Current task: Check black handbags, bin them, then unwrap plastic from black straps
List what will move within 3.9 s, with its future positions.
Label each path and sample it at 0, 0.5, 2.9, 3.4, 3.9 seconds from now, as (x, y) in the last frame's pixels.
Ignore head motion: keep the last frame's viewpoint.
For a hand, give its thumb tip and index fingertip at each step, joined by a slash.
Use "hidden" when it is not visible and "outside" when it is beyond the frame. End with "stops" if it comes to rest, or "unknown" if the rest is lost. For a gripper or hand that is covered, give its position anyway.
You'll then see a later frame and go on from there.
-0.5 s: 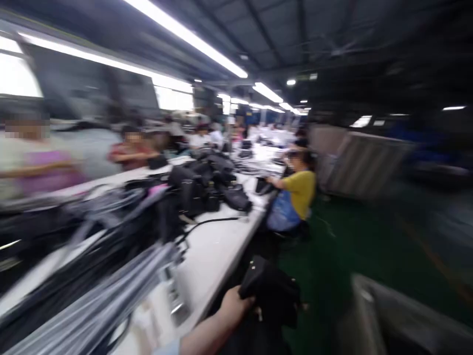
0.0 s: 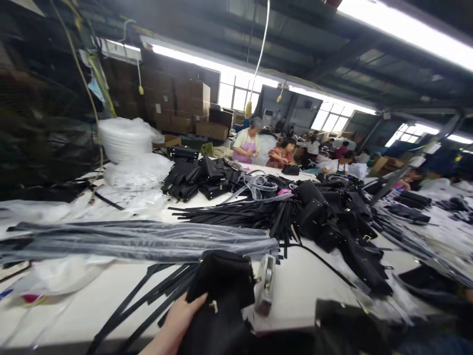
black handbag with gold clasp: (220, 301) (167, 267) hidden hidden hidden
left hand: (207, 294)/(207, 293) (152, 267)/(159, 273) unknown

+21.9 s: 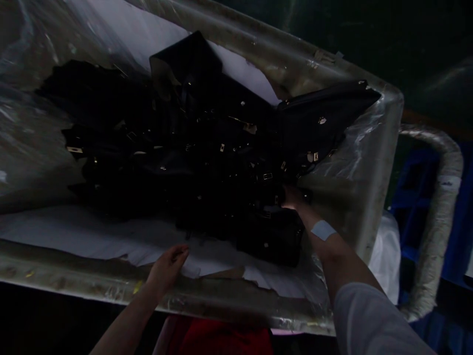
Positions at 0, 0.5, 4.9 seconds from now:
bunch of black handbags: (277, 195) (273, 198) outside
left hand: (188, 252)/(187, 248) (206, 254)/(206, 253) unknown
right hand: (282, 208)/(281, 189) (271, 215)/(270, 210) unknown

